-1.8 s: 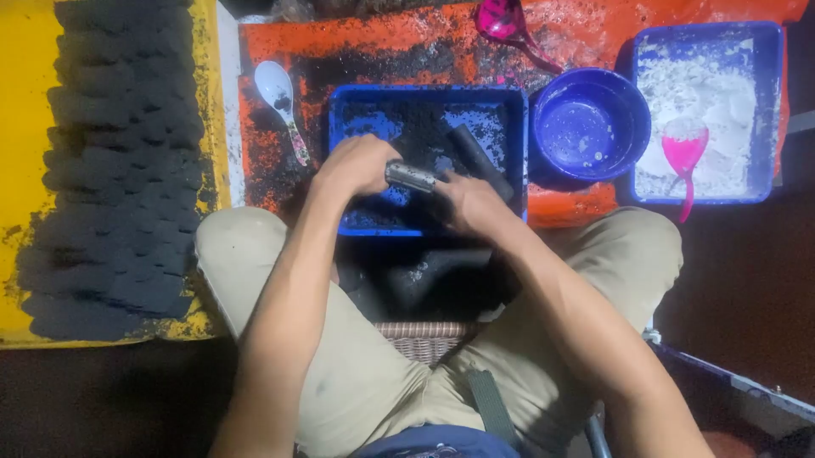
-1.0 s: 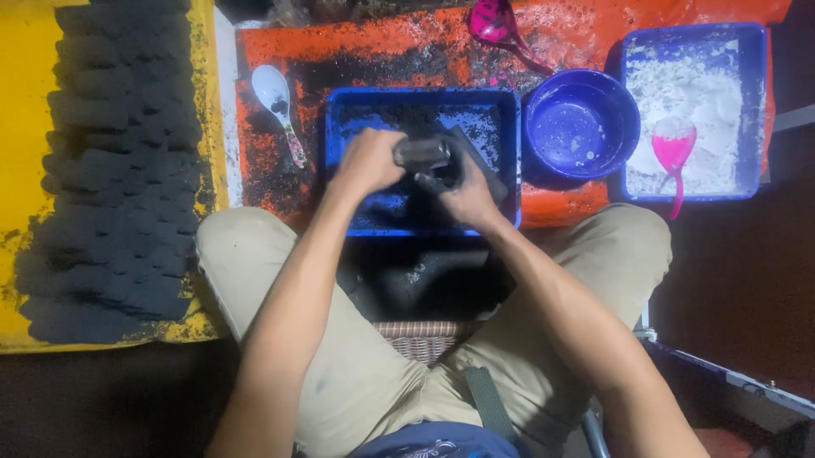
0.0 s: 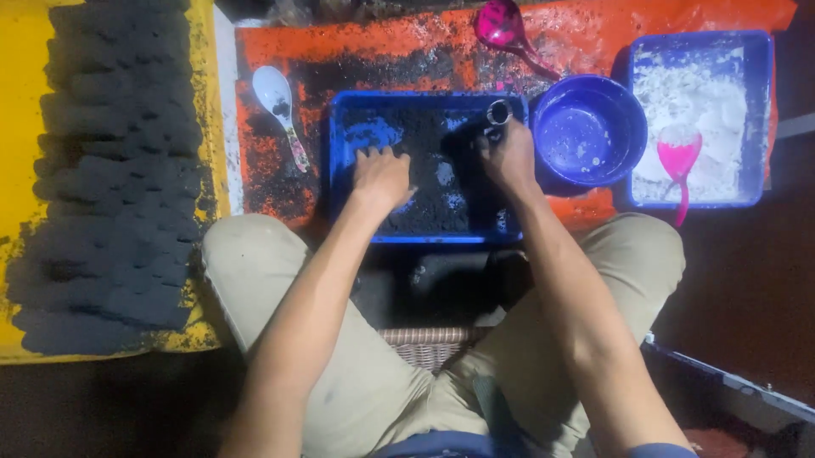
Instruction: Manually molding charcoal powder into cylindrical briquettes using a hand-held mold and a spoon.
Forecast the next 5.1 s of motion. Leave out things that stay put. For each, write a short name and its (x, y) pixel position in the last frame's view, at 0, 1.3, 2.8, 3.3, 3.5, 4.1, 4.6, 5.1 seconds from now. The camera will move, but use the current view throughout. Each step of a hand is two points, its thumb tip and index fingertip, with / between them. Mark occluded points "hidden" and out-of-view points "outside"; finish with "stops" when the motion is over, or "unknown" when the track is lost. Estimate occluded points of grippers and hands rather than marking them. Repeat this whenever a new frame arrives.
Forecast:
metal tube mold: (497, 125) (496, 126) (406, 130) (402, 121) (399, 121) (399, 113) (436, 147) (487, 158)
black plunger rod: (469, 139) (513, 112) (423, 165) (447, 142) (424, 163) (457, 151) (487, 140) (487, 140)
left hand: (408, 191)/(405, 161) (414, 175)/(406, 152) (399, 152)/(400, 123) (408, 141)/(393, 102) (407, 142)/(388, 104) (407, 136)/(396, 100) (436, 171)/(429, 142) (458, 208)/(470, 172)
right hand: (479, 141)/(489, 129) (505, 135)/(496, 85) (436, 186)/(431, 164) (460, 158)/(459, 151) (434, 167)/(429, 162) (433, 200)/(436, 167) (451, 174)/(447, 117) (475, 160)/(493, 156)

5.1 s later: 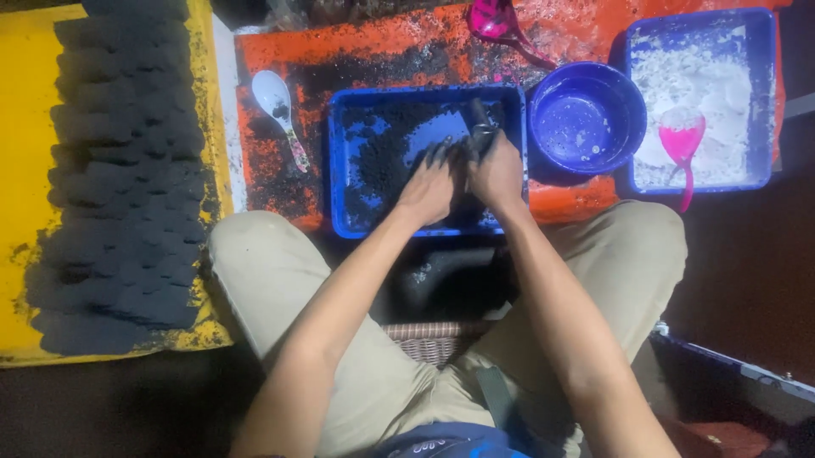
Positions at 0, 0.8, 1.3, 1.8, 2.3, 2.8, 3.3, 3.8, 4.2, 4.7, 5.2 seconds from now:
metal tube mold: (479, 144) (466, 153) (521, 114) (528, 115) (521, 124) (508, 131) (510, 130) (490, 145) (484, 147) (473, 144) (453, 158)
black plunger rod: (483, 126) (483, 126) (517, 81) (517, 80) (507, 90) (494, 101) (491, 98) (483, 128) (478, 128) (476, 131) (483, 137)
left hand: (452, 195)/(463, 159) (402, 156)/(390, 138) (477, 170)/(473, 129) (509, 195)/(496, 175) (498, 228)/(500, 222) (462, 220)/(457, 204) (411, 202)/(420, 195) (424, 197)/(413, 140) (436, 182)/(418, 133) (398, 158)/(400, 145) (397, 178)/(391, 153)
right hand: (467, 146)/(485, 142) (472, 171)/(490, 134) (506, 131)/(530, 90) (508, 127)/(526, 98) (498, 145)/(520, 103) (484, 149)/(509, 105) (489, 153)/(510, 108) (485, 172)/(500, 126) (476, 165)/(496, 124) (461, 162)/(467, 128) (440, 175)/(452, 143)

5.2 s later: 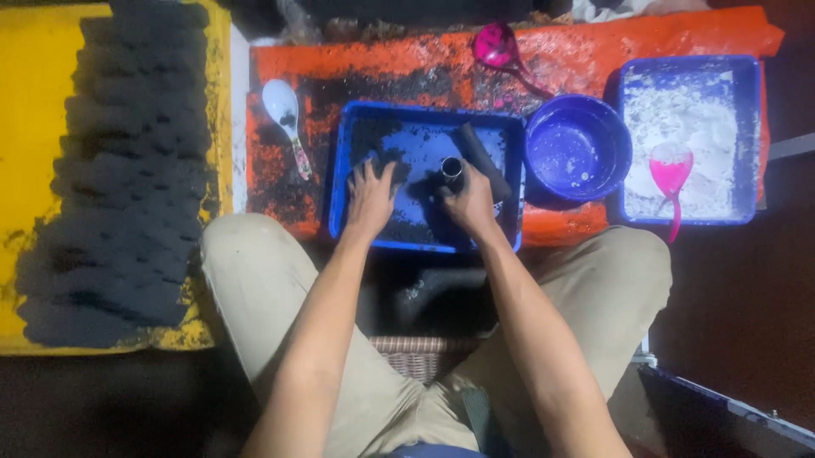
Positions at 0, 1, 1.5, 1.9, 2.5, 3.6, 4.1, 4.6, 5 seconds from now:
metal tube mold: (452, 173) (449, 180) (452, 184) (448, 181) (470, 171) (463, 166) (443, 161) (422, 139) (418, 139)
left hand: (396, 190)/(393, 166) (441, 190)/(453, 164) (447, 189)/(455, 168) (440, 185)/(449, 166) (417, 174)/(373, 128) (385, 145)/(379, 143) (388, 166)/(385, 160) (414, 123)/(403, 133) (413, 117)/(392, 139)
right hand: (438, 189)/(452, 159) (435, 187)/(442, 176) (445, 188)/(446, 189) (438, 188)/(467, 147) (457, 186)/(473, 159) (453, 183)/(465, 164) (436, 180)/(442, 165) (433, 154)/(464, 121) (440, 160)/(442, 155)

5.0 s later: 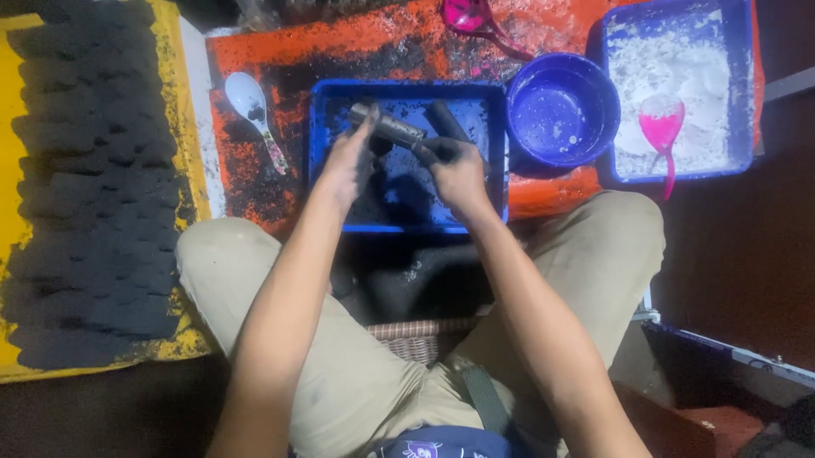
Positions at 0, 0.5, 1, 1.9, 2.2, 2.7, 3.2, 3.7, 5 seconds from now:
metal tube mold: (388, 127) (379, 124) (382, 122) (436, 139) stops
left hand: (378, 106)/(364, 130) (375, 101)/(374, 125) (384, 118)/(381, 117) (396, 154)/(345, 111) (389, 120)/(354, 92) (377, 131)/(366, 109) (430, 135)/(422, 114) (435, 146)/(429, 115) (412, 155)/(362, 95)
right hand: (414, 147)/(416, 142) (427, 185)/(411, 138) (409, 146)/(430, 113) (426, 159)/(442, 130) stops

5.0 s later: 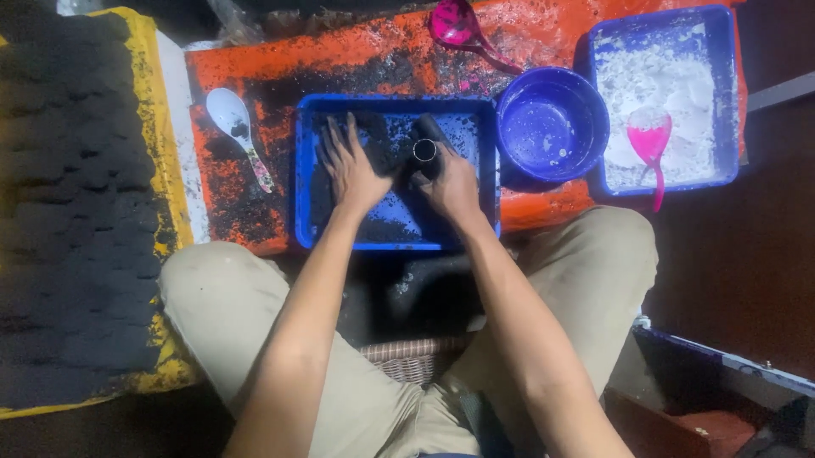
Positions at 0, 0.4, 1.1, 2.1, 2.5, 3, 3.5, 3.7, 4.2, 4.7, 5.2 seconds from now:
metal tube mold: (425, 156) (422, 154) (425, 157) (421, 154) (416, 154) (411, 157) (406, 161) (409, 160) (420, 156) (419, 158) (405, 159)
black plunger rod: (442, 141) (442, 141) (442, 141) (442, 141) (446, 143) (457, 141) (425, 138) (436, 131) (456, 186) (433, 191) (448, 139)
left hand: (401, 171)/(348, 111) (387, 131)/(365, 111) (429, 151)/(412, 127) (420, 166)/(418, 133) (422, 165)/(417, 136) (411, 160)/(421, 146) (425, 164)/(420, 154) (423, 166)/(418, 156) (427, 188)/(440, 164) (402, 210)/(399, 203) (435, 182)/(399, 117)
right hand: (415, 171)/(426, 147) (416, 169)/(426, 144) (414, 169)/(424, 148) (419, 169)/(424, 147) (464, 171)/(468, 157) (484, 165)/(483, 138) (433, 130)/(450, 127) (446, 127)/(468, 125) (454, 208)/(454, 191) (453, 215)/(447, 202) (472, 132)/(469, 131)

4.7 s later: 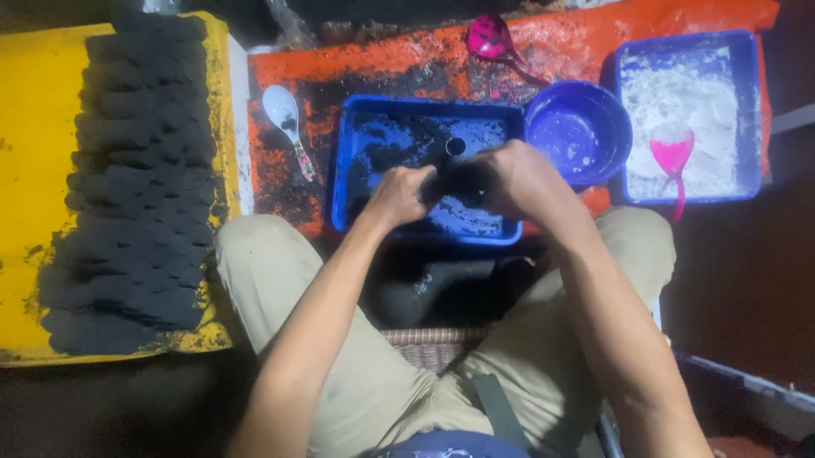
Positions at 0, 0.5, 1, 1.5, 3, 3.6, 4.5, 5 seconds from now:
metal tube mold: (452, 153) (440, 153) (446, 154) (449, 156) (444, 162) (447, 158) (441, 166) (443, 168)
black plunger rod: (463, 179) (481, 131) (461, 128) (457, 133) (447, 148) (452, 145) (445, 152) hidden
left hand: (433, 198)/(431, 192) (465, 175)/(437, 115) (464, 158)/(459, 140) (463, 165)/(460, 146) (458, 167)/(455, 157) (462, 166)/(458, 155) (453, 169)/(449, 171) (450, 169)/(448, 172)
right hand: (481, 201)/(477, 188) (504, 125)/(501, 125) (483, 126)/(484, 125) (469, 129)/(488, 125) (458, 131)/(459, 140) (461, 133)/(467, 133) (448, 136)/(456, 154) (448, 145)/(460, 159)

